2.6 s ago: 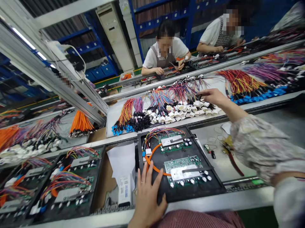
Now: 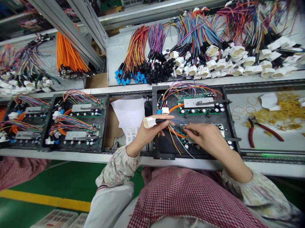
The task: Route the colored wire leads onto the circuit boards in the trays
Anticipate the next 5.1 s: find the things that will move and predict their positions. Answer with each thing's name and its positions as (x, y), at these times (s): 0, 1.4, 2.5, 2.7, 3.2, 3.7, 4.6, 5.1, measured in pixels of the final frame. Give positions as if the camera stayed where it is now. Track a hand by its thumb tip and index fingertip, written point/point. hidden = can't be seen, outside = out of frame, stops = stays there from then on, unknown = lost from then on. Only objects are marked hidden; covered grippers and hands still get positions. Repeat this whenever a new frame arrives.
right hand: (186, 130)/(183, 131) (187, 129)/(184, 130) (190, 129)/(188, 131) (186, 129)/(185, 131) (191, 136)/(194, 138) (199, 125)/(197, 125) (198, 124)/(195, 125) (197, 122)/(196, 124)

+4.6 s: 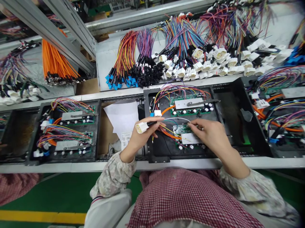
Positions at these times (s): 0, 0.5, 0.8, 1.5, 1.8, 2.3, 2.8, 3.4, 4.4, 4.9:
right hand: (190, 125)/(188, 126) (189, 123)/(188, 125) (184, 133)/(185, 132) (180, 131)/(178, 132) (180, 131)/(178, 133) (179, 131)/(178, 133) (183, 136)/(184, 137) (178, 133)/(177, 134) (183, 126)/(180, 126) (180, 128)/(178, 128)

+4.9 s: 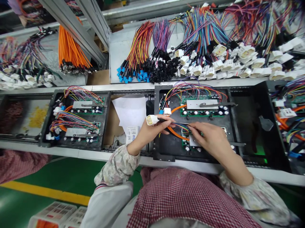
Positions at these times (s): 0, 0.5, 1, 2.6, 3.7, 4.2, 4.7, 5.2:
wire harness with small white connector: (161, 120) (159, 120) (168, 131) (144, 135) (153, 131) (149, 131) stops
red-handled cutting pliers: hidden hidden hidden (227, 134) (259, 147) (201, 163) (191, 160) (205, 153)
left hand: (173, 122)/(173, 122) (167, 122)/(170, 124) (185, 145)/(181, 146) (168, 155)/(160, 152) (182, 146)/(172, 145) (178, 146)/(170, 147) (174, 145)/(168, 146) (176, 144)/(169, 146)
right hand: (189, 128)/(187, 128) (194, 124)/(194, 126) (181, 124)/(184, 131) (224, 120)/(224, 115) (258, 136)/(258, 146) (205, 167)/(204, 169) (191, 167)/(191, 169) (203, 162)/(203, 163)

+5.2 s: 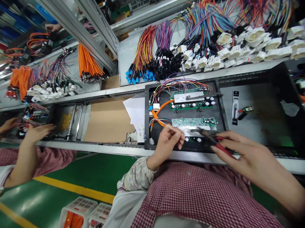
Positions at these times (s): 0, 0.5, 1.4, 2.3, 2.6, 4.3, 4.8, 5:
wire harness with small white connector: (156, 122) (158, 122) (155, 125) (168, 119) (168, 119) hidden hidden hidden
black tray with two circuit boards: (186, 115) (186, 115) (186, 115) (186, 115) (186, 115) (95, 110) (85, 129) (85, 129)
red-handled cutting pliers: (215, 141) (203, 148) (235, 129) stops
black tray with two circuit boards: (300, 85) (300, 85) (300, 85) (300, 85) (300, 85) outside (266, 111) (231, 116)
left hand: (183, 132)/(177, 136) (184, 132)/(178, 136) (187, 135)/(186, 136) (162, 121)/(164, 115) (162, 121)/(164, 116) (132, 126)/(117, 116) (179, 138)/(182, 125) (195, 153)/(187, 134)
right hand: (213, 149)/(214, 151) (205, 151)/(204, 157) (179, 126)/(178, 130) (187, 119)/(186, 118) (187, 119)/(185, 119) outside unknown

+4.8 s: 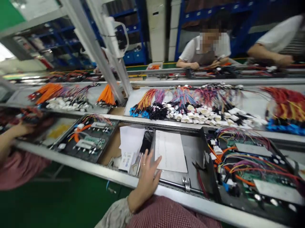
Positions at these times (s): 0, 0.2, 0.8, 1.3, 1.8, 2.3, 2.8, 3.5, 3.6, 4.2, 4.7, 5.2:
black tray with two circuit boards: (207, 156) (186, 154) (140, 148) (129, 146) (96, 137) (94, 134) stops
black tray with two circuit boards: hidden hidden hidden (259, 169) (253, 167) (242, 166) (188, 152) stops
wire harness with large white connector: hidden hidden hidden (207, 155) (207, 155) (207, 155) (153, 147) (162, 140) (167, 139) stops
left hand: (157, 169)/(161, 157) (166, 185)/(163, 166) (122, 162)/(108, 153) (145, 173)/(139, 158) (119, 155)/(103, 147) (175, 167)/(173, 152) (145, 148)/(147, 144) (163, 154)/(163, 148) (171, 156)/(169, 151) (175, 150)/(177, 148) stops

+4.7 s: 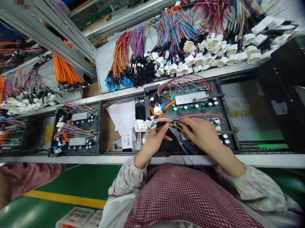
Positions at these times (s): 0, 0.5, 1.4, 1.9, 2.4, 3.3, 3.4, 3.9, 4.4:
wire harness with large white connector: (156, 125) (156, 126) (163, 123) (163, 123) (162, 123) (162, 122) (161, 122) (162, 121) (162, 124)
left hand: (171, 124)/(171, 123) (169, 124)/(172, 121) (172, 121)/(174, 121) (174, 121)/(177, 117) (175, 121)/(178, 118) stops
right hand: (181, 123)/(180, 125) (180, 124)/(181, 127) (195, 130)/(199, 136) (213, 116)/(213, 117) (214, 116)/(211, 116) (198, 122)/(195, 122) (196, 122)/(193, 121) (195, 124)/(190, 123) (195, 123)/(191, 123)

